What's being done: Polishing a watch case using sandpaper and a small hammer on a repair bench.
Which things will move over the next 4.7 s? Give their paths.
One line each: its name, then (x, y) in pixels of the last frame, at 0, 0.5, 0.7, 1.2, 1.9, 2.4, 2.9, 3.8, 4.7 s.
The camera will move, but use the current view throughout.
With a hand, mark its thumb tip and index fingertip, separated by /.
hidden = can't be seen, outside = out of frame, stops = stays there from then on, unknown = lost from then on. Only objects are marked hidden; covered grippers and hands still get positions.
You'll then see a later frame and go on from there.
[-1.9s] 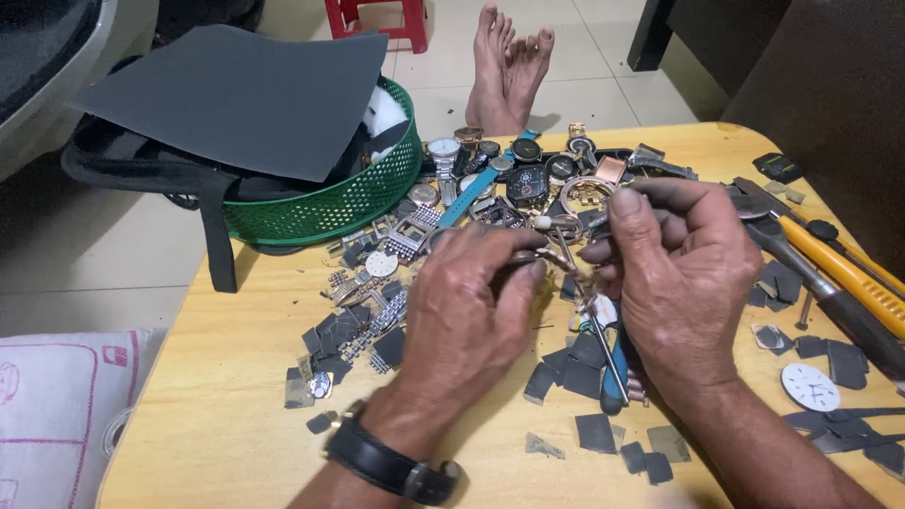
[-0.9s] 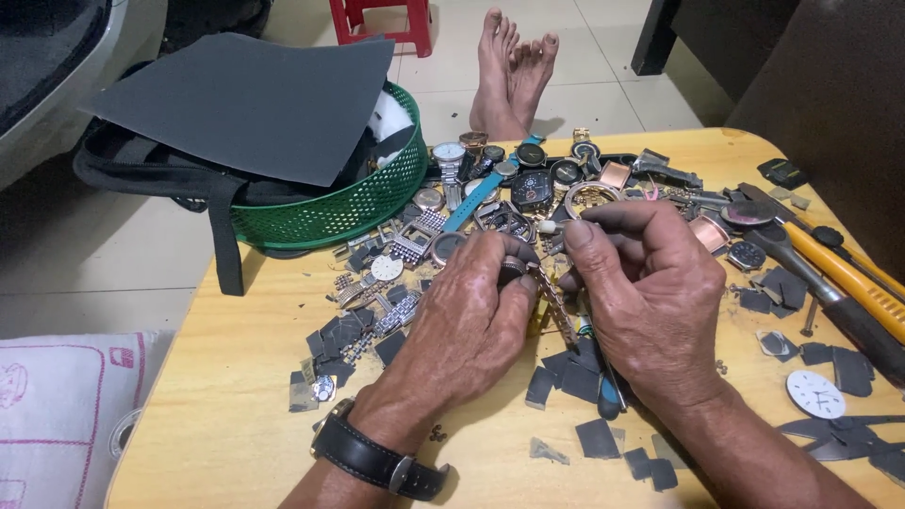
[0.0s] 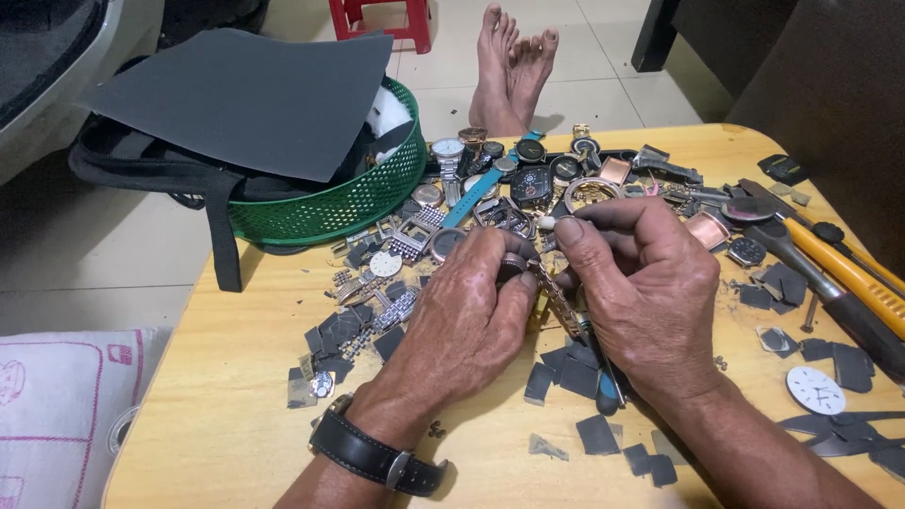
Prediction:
thin metal pin punch: hidden hidden hidden hidden (560, 241) hidden hidden hidden (581, 231)
left hand: (519, 280)/(523, 272) (529, 271)/(534, 278) (529, 271)/(537, 267) (533, 270)/(531, 267) (532, 283)/(529, 278) (533, 285)/(527, 280) (533, 282)/(527, 281) (537, 271)/(544, 276) (531, 283)/(528, 277)
right hand: (570, 236)/(582, 220) (558, 238)/(565, 222) (555, 239)/(559, 223) (576, 227)/(587, 212) (573, 237)/(587, 221) (574, 235)/(585, 221) (574, 233)/(584, 219) (558, 244)/(559, 229) (569, 246)/(590, 199)

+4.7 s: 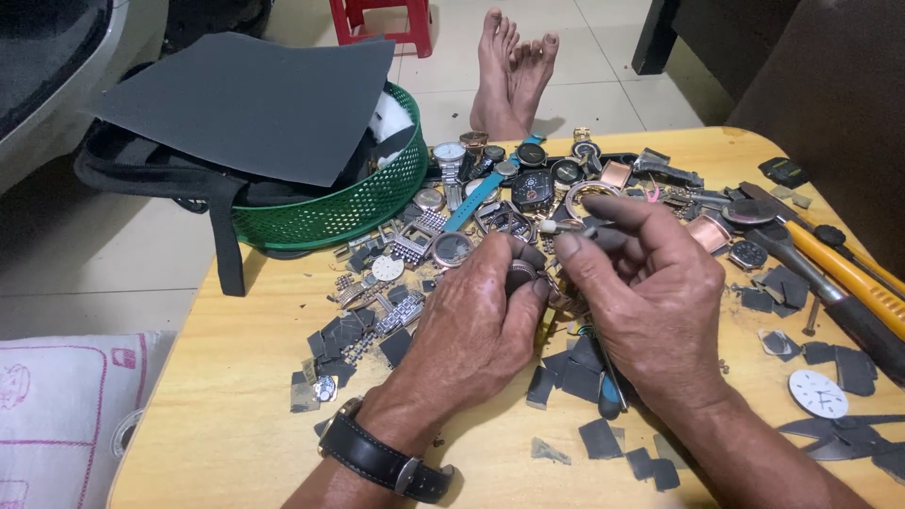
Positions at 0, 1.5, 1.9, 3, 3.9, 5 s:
thin metal pin punch: (583, 233) (576, 249) (573, 251) (574, 249) (572, 250) (587, 244)
right hand: (570, 248)/(591, 202) (581, 244)/(572, 241) (577, 245)/(572, 244) (566, 256)/(563, 250) (562, 256)/(561, 247) (584, 237)/(583, 243)

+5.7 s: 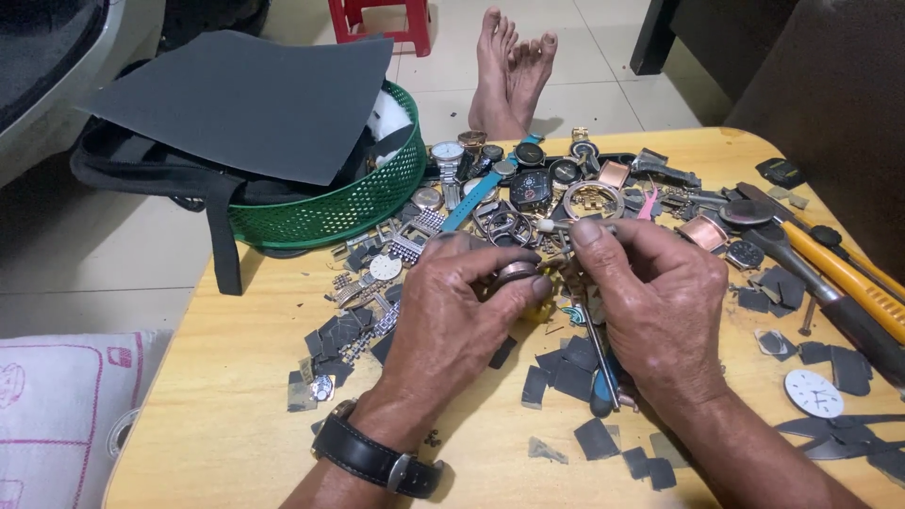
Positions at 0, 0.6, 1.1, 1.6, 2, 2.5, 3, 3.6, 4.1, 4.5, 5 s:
left hand: (539, 288)/(532, 277) (521, 280)/(528, 272) (524, 279)/(532, 254) (526, 292)/(530, 265) (529, 294)/(535, 267) (529, 295)/(535, 264) (528, 295)/(534, 261) (538, 278)/(547, 266) (549, 269)/(557, 260) (554, 275)/(563, 256) (549, 269)/(557, 269)
right hand: (586, 235)/(581, 241) (598, 229)/(587, 241) (585, 233)/(577, 243) (581, 235)/(574, 243) (581, 235)/(575, 245) (578, 237)/(575, 246) (575, 238)/(573, 247) (574, 239)/(572, 255) (571, 241)/(568, 239) (570, 242)/(568, 241) (558, 244)/(562, 242)

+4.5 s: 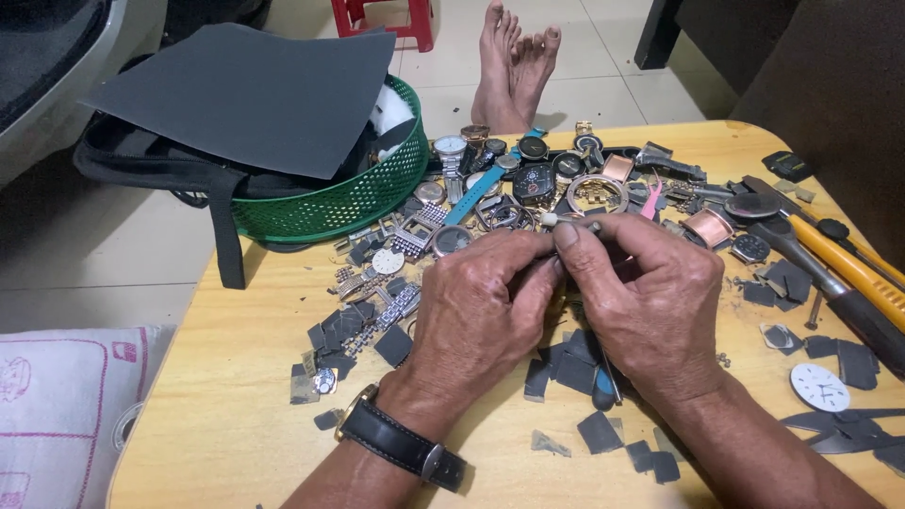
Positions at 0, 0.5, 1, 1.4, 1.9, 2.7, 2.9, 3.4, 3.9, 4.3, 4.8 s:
small hammer with white tip: (563, 219) (563, 219) (563, 219) (571, 222) (646, 104) (634, 169) (719, 136) (661, 173) (630, 201) (633, 201) (706, 82)
right hand: (571, 236)/(569, 235) (559, 238)/(562, 237) (626, 252)/(634, 278) (598, 304)/(627, 327) (692, 233)/(673, 241) (699, 233)/(675, 253) (737, 232)/(718, 261) (721, 243)/(712, 280) (705, 260)/(688, 291) (700, 254)/(719, 296) (673, 198)/(645, 222)

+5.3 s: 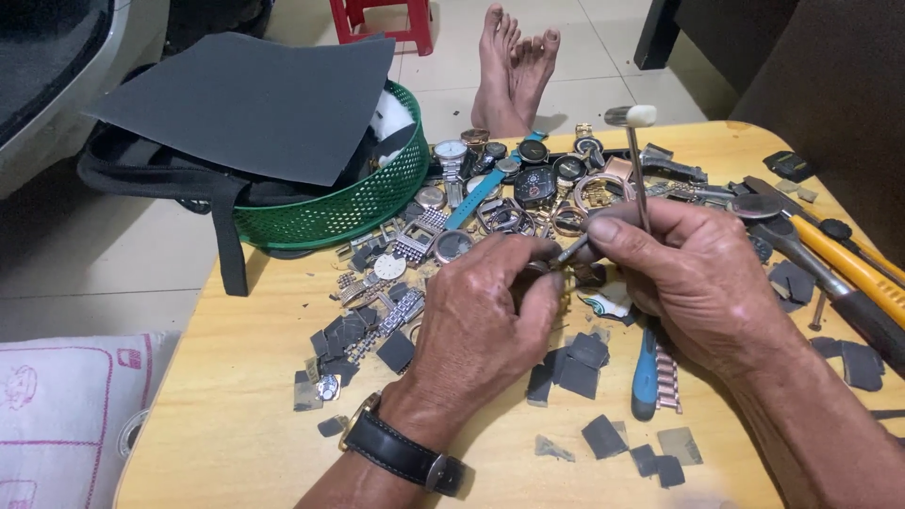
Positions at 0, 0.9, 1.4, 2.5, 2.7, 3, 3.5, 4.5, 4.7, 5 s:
small hammer with white tip: (631, 116) (633, 118) (632, 120) (628, 122) (625, 124) (611, 133) (595, 195) (613, 126) stops
left hand: (547, 281)/(553, 260) (540, 278)/(525, 230) (542, 279)/(531, 236) (545, 280)/(546, 246) (546, 277)/(549, 250) (556, 264)/(561, 249) (557, 263)/(558, 247) (544, 274)/(550, 254) (560, 274)/(552, 234) (552, 279)/(550, 259)
right hand: (605, 234)/(601, 239) (600, 224)/(597, 231) (602, 225)/(598, 234) (597, 226)/(597, 239) (595, 227)/(592, 232) (592, 233)/(585, 233) (644, 247)/(633, 276) (602, 224)/(599, 233) stops

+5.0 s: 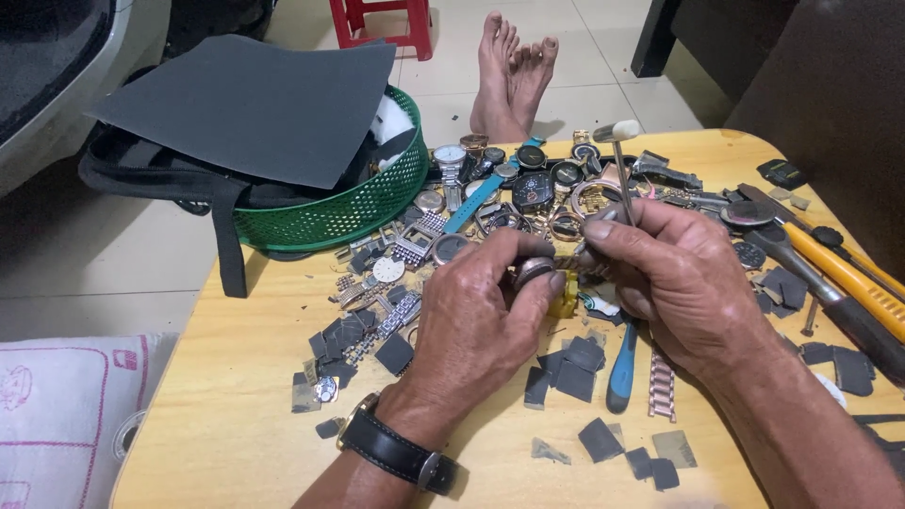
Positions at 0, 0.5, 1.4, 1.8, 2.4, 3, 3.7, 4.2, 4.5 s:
rose-gold watch with metal band: (533, 270) (511, 242) (510, 250) (518, 263) (508, 276) stops
small hammer with white tip: (615, 131) (606, 137) (550, 175) (538, 189) (615, 131) (643, 128) stops
thin metal pin punch: (580, 247) hidden hidden hidden (585, 256) (564, 254) (560, 255) stops
left hand: (550, 281)/(548, 261) (524, 252)/(523, 210) (541, 242)/(534, 240) (535, 268)/(530, 261) (533, 289)/(529, 282) (538, 287)/(539, 274) stops
right hand: (600, 229)/(600, 239) (597, 238)/(596, 246) (569, 261)/(559, 264) (565, 265)/(562, 286) (606, 224)/(604, 219) (587, 229)/(596, 231) (582, 236)/(588, 234) (583, 234)/(589, 222) (578, 238)/(586, 224)

